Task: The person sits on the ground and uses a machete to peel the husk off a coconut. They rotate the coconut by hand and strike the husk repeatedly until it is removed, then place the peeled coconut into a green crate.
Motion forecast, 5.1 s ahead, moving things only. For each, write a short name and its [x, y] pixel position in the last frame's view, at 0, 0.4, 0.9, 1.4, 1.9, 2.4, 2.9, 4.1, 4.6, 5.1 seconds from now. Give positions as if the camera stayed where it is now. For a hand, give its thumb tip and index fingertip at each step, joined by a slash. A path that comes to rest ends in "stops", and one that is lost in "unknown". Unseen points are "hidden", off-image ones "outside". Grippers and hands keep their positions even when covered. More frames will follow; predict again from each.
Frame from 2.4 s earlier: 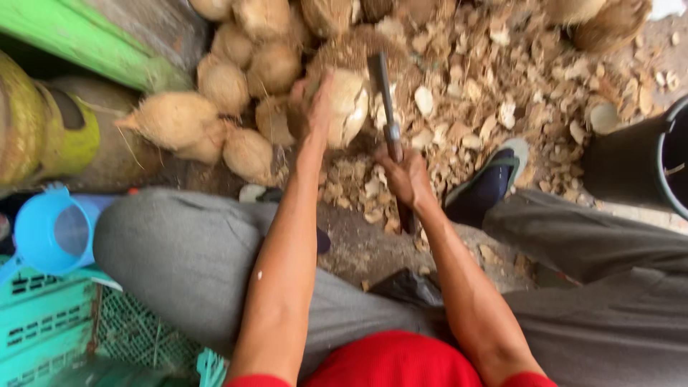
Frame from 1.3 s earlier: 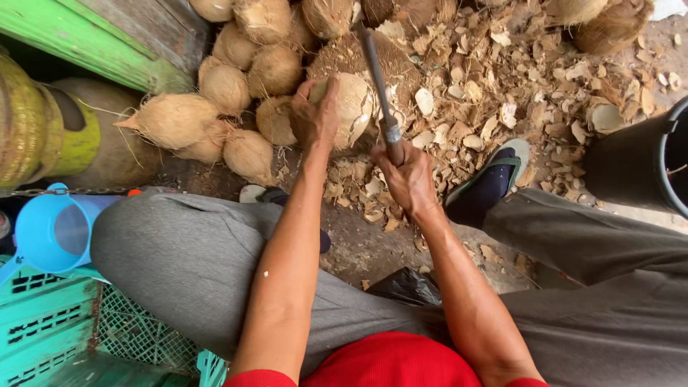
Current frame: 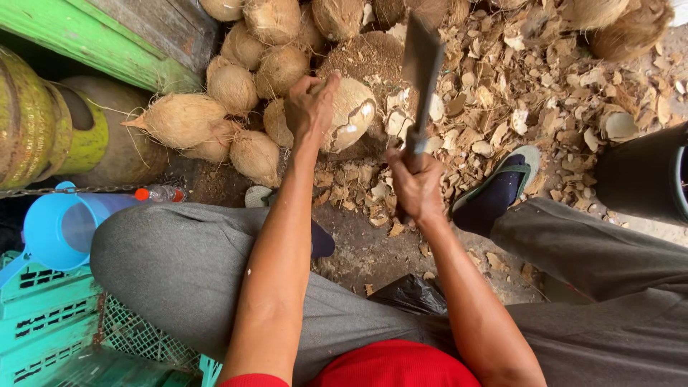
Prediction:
partly shelled coconut: [338, 114] [335, 107] [341, 112] [339, 106] [337, 109] [343, 102] [338, 100] [342, 101] stops
machete with wooden handle: [416, 138] [418, 136] [399, 134] [397, 137] [395, 142] [401, 136] [403, 131] [399, 131] [405, 126] [425, 123]
left hand: [334, 70]/[325, 91] [332, 68]/[325, 90] [333, 70]/[324, 89] [329, 67]/[321, 90] [319, 86]/[307, 88] [324, 96]/[332, 70] [332, 69]/[311, 69] [338, 74]/[314, 75] [343, 70]/[316, 68] [348, 78]/[320, 72]
right hand: [388, 153]/[393, 163] [385, 149]/[388, 162] [384, 153]/[380, 160] [380, 165]/[386, 175] [382, 161]/[390, 172] [387, 155]/[387, 165] [384, 147]/[383, 159] [377, 150]/[386, 167] [385, 150]/[394, 166] [396, 140]/[397, 156]

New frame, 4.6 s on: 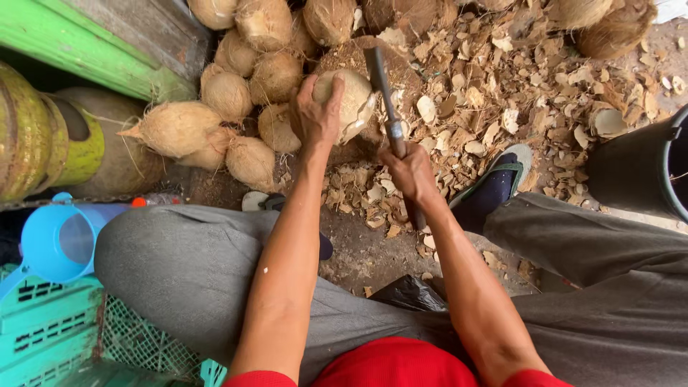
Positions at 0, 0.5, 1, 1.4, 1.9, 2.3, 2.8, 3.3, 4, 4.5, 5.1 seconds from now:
partly shelled coconut: [339, 106] [336, 111] [331, 116] [332, 105] [328, 113] [328, 119] [333, 112] [316, 122] [337, 101] [349, 99] [350, 99]
machete with wooden handle: [394, 130] [414, 126] [396, 137] [401, 128] [387, 135] [377, 144] [389, 137] [384, 151] [401, 140] [414, 137] [449, 118]
left hand: [332, 77]/[307, 76] [337, 85]/[310, 80] [335, 84]/[309, 77] [334, 86]/[307, 80] [327, 91]/[315, 84] [334, 96]/[309, 83] [345, 99]/[311, 84] [319, 103]/[282, 92] [331, 76]/[307, 70] [358, 60]/[339, 61] [352, 64]/[341, 73]
right hand: [376, 153]/[385, 169] [386, 144]/[388, 159] [381, 149]/[386, 161] [382, 153]/[382, 164] [373, 152]/[379, 166] [370, 163]/[370, 171] [375, 162]/[382, 174] [368, 175]/[373, 185] [385, 165]/[395, 174] [397, 150]/[408, 171] [412, 135]/[411, 159]

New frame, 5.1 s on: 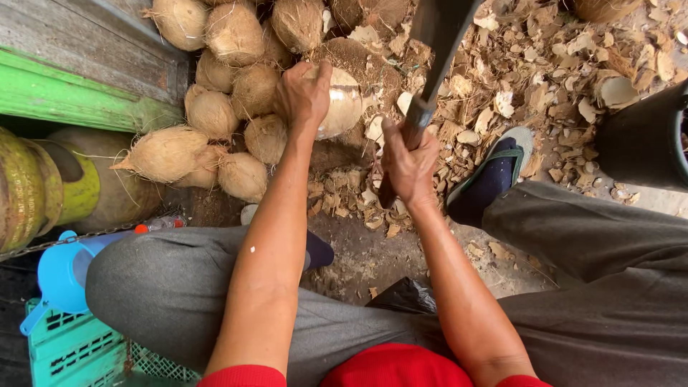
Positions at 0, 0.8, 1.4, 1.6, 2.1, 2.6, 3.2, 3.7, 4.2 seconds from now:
partly shelled coconut: [327, 103] [319, 115] [319, 118] [317, 120] [318, 115] [319, 117] [320, 117] stops
machete with wooden handle: [420, 113] [380, 140] [386, 147] [385, 143] [394, 141] [372, 146] [381, 141] [387, 139] [381, 141]
left hand: [323, 69]/[315, 79] [310, 90]/[298, 76] [302, 86]/[294, 93] [301, 87]/[293, 97] [300, 92]/[291, 98] [302, 91]/[292, 97] [303, 94]/[300, 104] [306, 94]/[295, 99] [307, 93]/[293, 96]
right hand: [386, 135]/[389, 158] [366, 162]/[375, 173] [361, 164]/[368, 178] [363, 165]/[370, 179] [366, 157]/[372, 173] [357, 159]/[371, 178] [369, 168]/[371, 174] [362, 159]/[372, 177] [360, 155]/[371, 173]

